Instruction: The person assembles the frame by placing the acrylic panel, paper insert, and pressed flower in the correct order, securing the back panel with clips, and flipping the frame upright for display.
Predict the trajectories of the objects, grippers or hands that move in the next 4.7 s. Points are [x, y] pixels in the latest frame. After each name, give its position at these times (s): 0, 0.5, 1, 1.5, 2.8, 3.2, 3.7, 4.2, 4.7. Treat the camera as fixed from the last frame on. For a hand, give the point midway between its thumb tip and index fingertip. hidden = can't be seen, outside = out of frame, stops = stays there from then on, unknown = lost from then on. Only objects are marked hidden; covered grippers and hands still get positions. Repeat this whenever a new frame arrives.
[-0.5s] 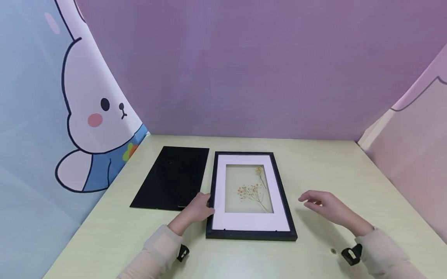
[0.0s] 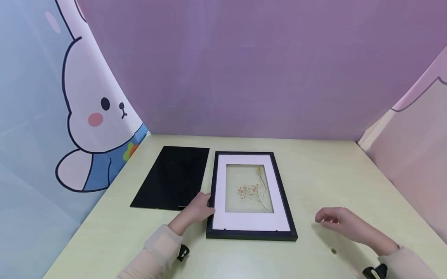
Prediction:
white pressed daisy: [334, 251] [334, 251] [333, 251] [331, 242] [276, 204] [262, 202] [255, 203] [251, 206] [251, 207]
right hand: [317, 223] [328, 245] [330, 248] [330, 237] [276, 202] [262, 200] [255, 200] [250, 203] [249, 203]

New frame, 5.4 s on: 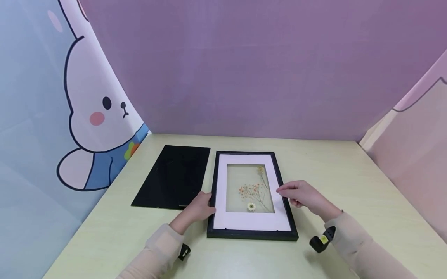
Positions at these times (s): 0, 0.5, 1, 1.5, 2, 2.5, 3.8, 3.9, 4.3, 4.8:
pale pink pressed petal: hidden hidden hidden [355, 271] [355, 271] [355, 271] hidden hidden [333, 231] [306, 208]
right hand: [278, 193] [291, 196] [309, 201] [327, 211] [349, 230] [354, 247] unknown

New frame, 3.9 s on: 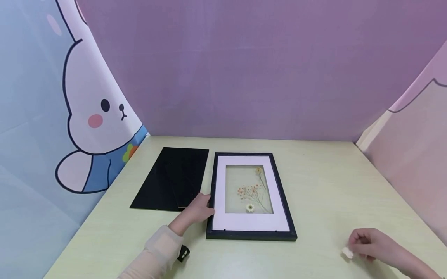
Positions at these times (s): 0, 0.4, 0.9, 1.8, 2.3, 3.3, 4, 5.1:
pale pink pressed petal: hidden [331, 231] [304, 208] [276, 196] [262, 186] [248, 177] [244, 177] [244, 178]

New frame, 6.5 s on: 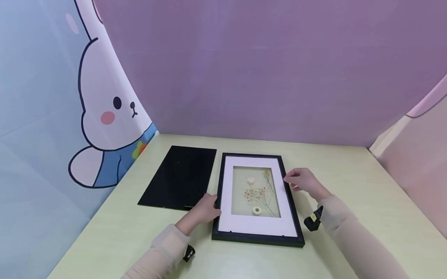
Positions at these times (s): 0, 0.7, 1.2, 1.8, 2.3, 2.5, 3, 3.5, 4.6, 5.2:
left hand: [219, 204] [218, 204] [218, 205] [218, 204] [212, 200] [207, 194] [184, 183] [161, 187] [159, 197] [155, 198]
right hand: [284, 179] [290, 191] [290, 197] stops

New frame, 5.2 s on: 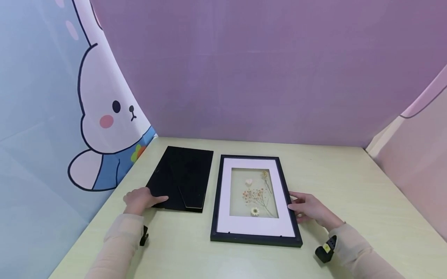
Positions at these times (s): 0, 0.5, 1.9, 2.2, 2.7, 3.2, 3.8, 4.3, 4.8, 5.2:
black back panel with stand: [180, 177] [179, 176] [183, 169] [191, 164] [204, 162] [219, 162] [234, 166] [244, 173] [253, 178] [255, 180]
left hand: [154, 200] [147, 192] [144, 185] [150, 181] [163, 178] [177, 177] [193, 180] [204, 186] [213, 190] [217, 192]
right hand: [288, 201] [288, 201] [288, 201] [288, 201] [288, 201] [288, 201] [288, 201] [290, 195] [287, 189] [286, 193]

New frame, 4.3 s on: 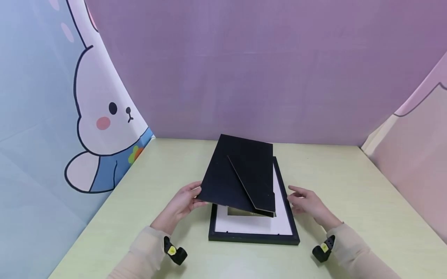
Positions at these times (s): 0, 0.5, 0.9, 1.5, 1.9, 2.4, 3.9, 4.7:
black back panel with stand: [241, 173] [250, 178] [252, 180] [253, 189] stops
left hand: [202, 186] [210, 190] [214, 192] [215, 199] [213, 203] [213, 203] [216, 204] [217, 205]
right hand: [287, 194] [284, 188] [283, 192] [286, 197] [285, 200] [282, 199] stops

